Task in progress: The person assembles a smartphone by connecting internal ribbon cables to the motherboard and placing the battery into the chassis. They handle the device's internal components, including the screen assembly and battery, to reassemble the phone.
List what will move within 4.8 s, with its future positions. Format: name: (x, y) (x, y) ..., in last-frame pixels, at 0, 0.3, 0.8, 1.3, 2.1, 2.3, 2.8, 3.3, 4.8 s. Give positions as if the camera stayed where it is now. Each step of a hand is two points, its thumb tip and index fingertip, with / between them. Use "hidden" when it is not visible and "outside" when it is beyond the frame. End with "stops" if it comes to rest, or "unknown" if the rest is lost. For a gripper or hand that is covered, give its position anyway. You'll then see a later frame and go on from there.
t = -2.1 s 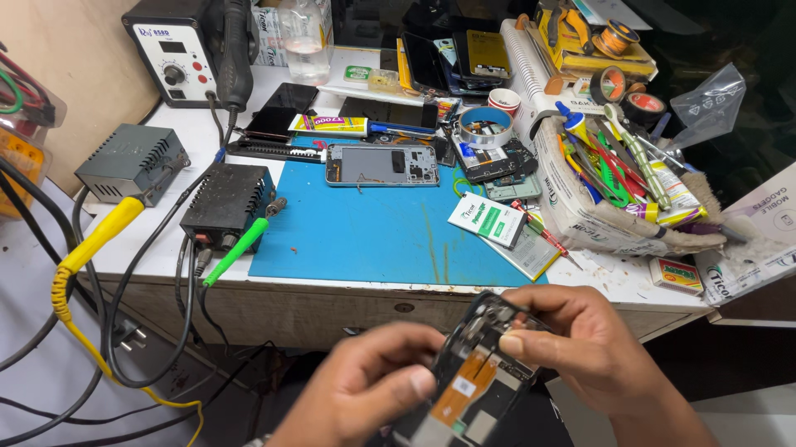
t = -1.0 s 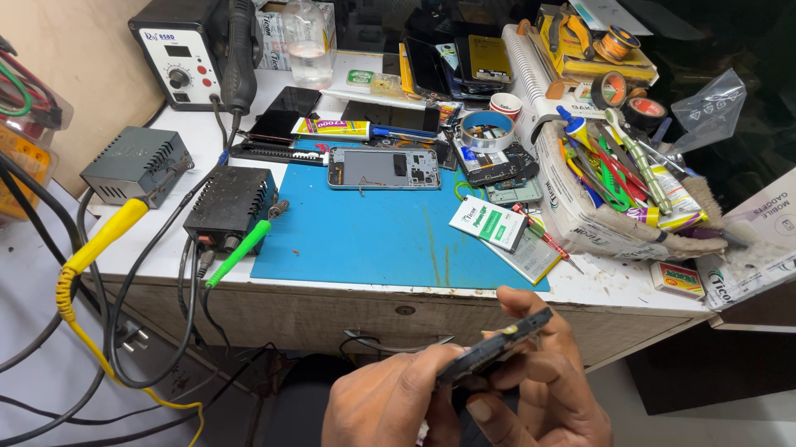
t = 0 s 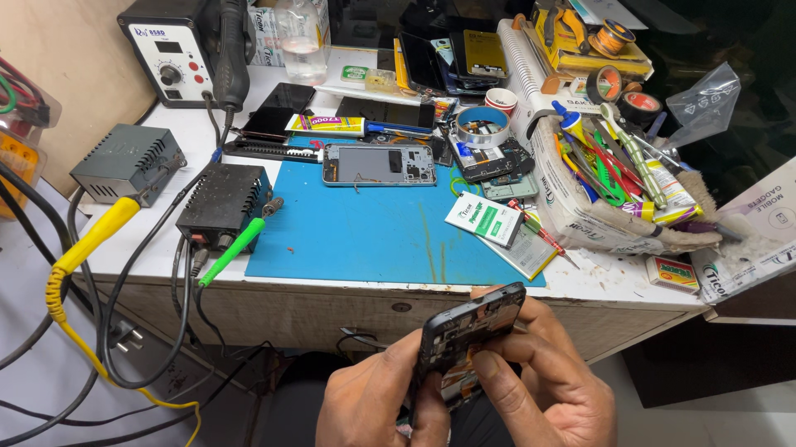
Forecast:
black smartphone chassis with orange ribbon cable: (466, 345) (468, 348) (480, 351) (493, 362) (504, 370) (503, 371) (503, 371) (505, 373) (491, 394)
left hand: (430, 381)/(432, 323) (429, 381)/(434, 327) (442, 382)/(439, 337) (439, 387)/(450, 347) (450, 384)/(451, 355) (452, 383)/(449, 354) (456, 386)/(454, 354) (456, 387)/(453, 356) (451, 423)/(464, 372)
right hand: (484, 363)/(479, 356) (480, 363)/(478, 358) (484, 364)/(484, 357) (490, 373)/(496, 368) (493, 378)/(502, 367) (495, 377)/(504, 364) (495, 380)/(502, 366) (493, 384)/(501, 369) (510, 410)/(540, 327)

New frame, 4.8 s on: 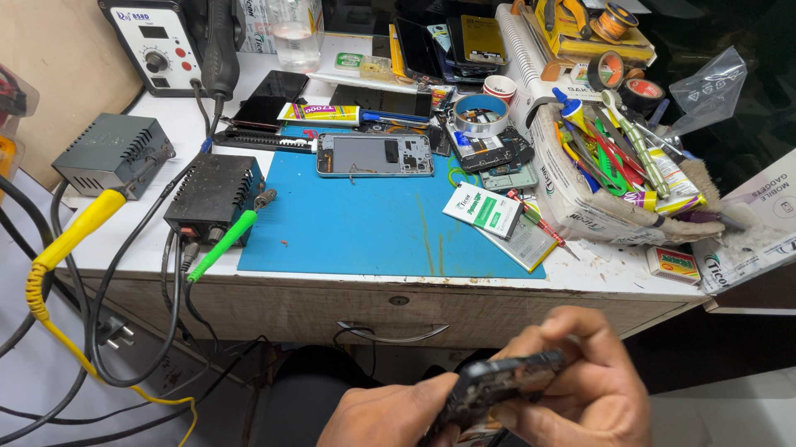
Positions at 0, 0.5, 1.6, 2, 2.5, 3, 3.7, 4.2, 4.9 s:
black smartphone chassis with orange ribbon cable: (491, 395) (478, 389) (461, 265) (419, 139) stops
left hand: (451, 423)/(463, 372) (436, 405)/(447, 355) (426, 269)/(438, 243) (402, 135)/(412, 113) (399, 135)/(406, 114) stops
right hand: (511, 411)/(542, 326) (489, 405)/(493, 312) (469, 243)/(468, 204) (417, 111)/(419, 83) (412, 112)/(416, 80) (413, 117)/(417, 83) stops

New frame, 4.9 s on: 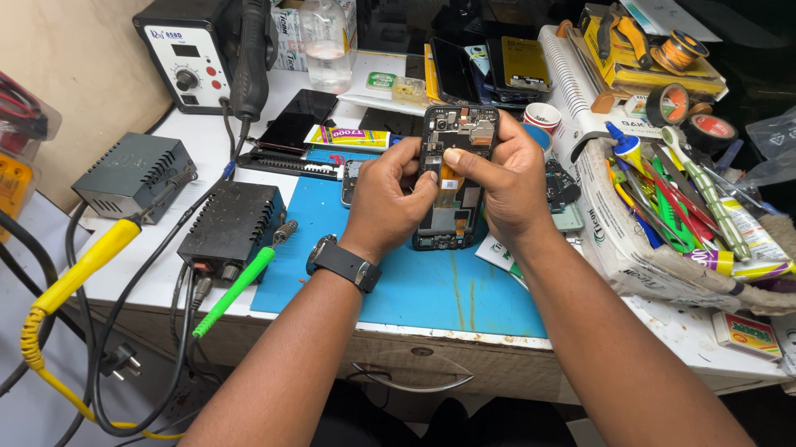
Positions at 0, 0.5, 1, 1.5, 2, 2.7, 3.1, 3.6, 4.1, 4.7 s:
black smartphone chassis with orange ribbon cable: (455, 178) (455, 176) (458, 178) (462, 176) (461, 176) (461, 177) (459, 175) (442, 166) (446, 168) (450, 173)
left hand: (435, 174)/(443, 153) (435, 173)/(443, 152) (439, 177)/(446, 151) (439, 176)/(446, 152) (440, 177)/(447, 154) (439, 178)/(446, 154) (438, 174)/(444, 151) (421, 161)/(428, 139) (426, 165)/(433, 143) (431, 170)/(438, 145)
right hand: (452, 156)/(457, 121) (449, 163)/(457, 120) (456, 162)/(460, 126) (456, 162)/(463, 121) (456, 163)/(460, 134) (454, 163)/(460, 131) (451, 162)/(459, 123) (436, 185)/(440, 124) (442, 171)/(441, 142) (451, 157)/(446, 145)

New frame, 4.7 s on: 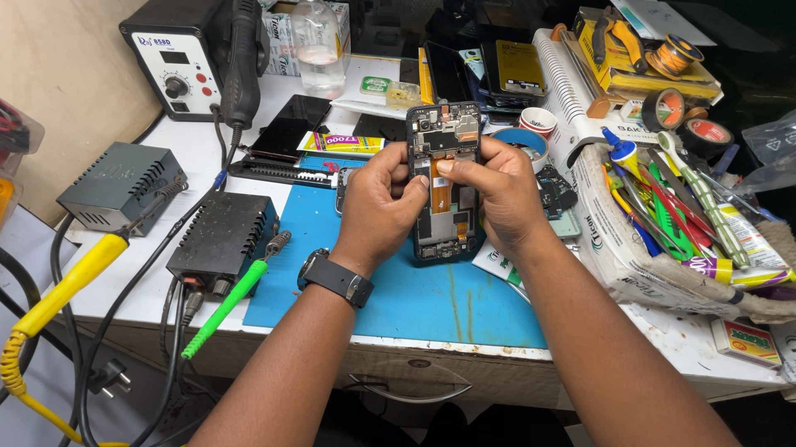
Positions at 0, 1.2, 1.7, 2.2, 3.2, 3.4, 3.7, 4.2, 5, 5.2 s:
black smartphone chassis with orange ribbon cable: (445, 183) (442, 194) (434, 202) (429, 198) (422, 199) (423, 196) (423, 193) (423, 204) (429, 209) (429, 207)
white and green Ticon battery: (496, 264) (496, 264) (496, 264) (496, 264) (506, 264) (507, 264) (507, 217) (456, 230) (443, 231) (440, 226)
left hand: (425, 179)/(432, 153) (429, 172)/(432, 160) (424, 164)/(425, 151) (419, 160)/(418, 149) (410, 159)/(411, 152) (411, 159)/(409, 151) (411, 158)/(410, 148) (414, 166)/(405, 154) (419, 173)/(402, 155) (420, 173)/(403, 154)
right hand: (446, 166)/(440, 153) (450, 173)/(441, 159) (436, 178)/(427, 165) (450, 157)/(430, 149) (491, 282)/(494, 208) (495, 276)/(496, 209) (526, 200)/(532, 162) (459, 206)/(467, 186) (424, 246)/(466, 186) (423, 240)/(467, 177)

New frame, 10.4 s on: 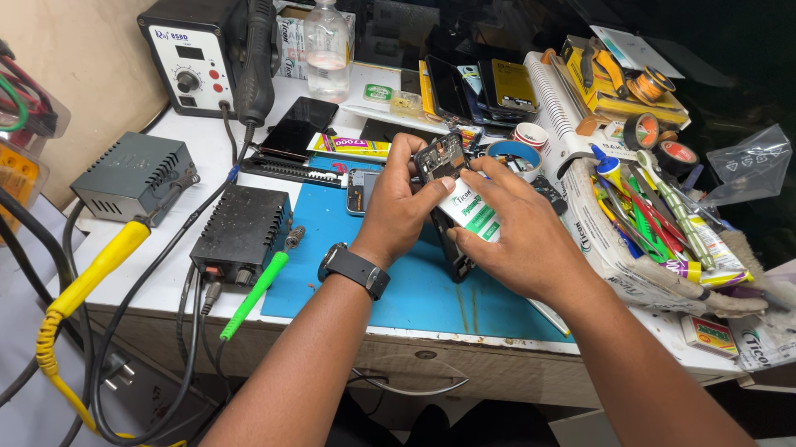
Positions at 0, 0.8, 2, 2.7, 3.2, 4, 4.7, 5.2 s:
black smartphone chassis with orange ribbon cable: (453, 207) (453, 206) (452, 206) (451, 203) (452, 200) (445, 198) (436, 199) (431, 204)
white and green Ticon battery: (471, 212) (472, 210) (471, 211) (465, 211) (463, 209) (449, 206) (439, 208) (432, 213)
left hand: (449, 179)/(433, 157) (450, 181)/(432, 158) (449, 180)/(431, 157) (447, 177)/(429, 155) (444, 177)/(427, 153) (431, 164)/(417, 137) (424, 161)/(411, 116) (424, 161)/(414, 119)
right hand: (458, 238)/(470, 175) (466, 235)/(469, 173) (445, 240)/(476, 173) (430, 236)/(475, 192) (426, 235)/(470, 197) (467, 219)/(460, 182) (468, 221)/(455, 185) (458, 235)/(446, 195)

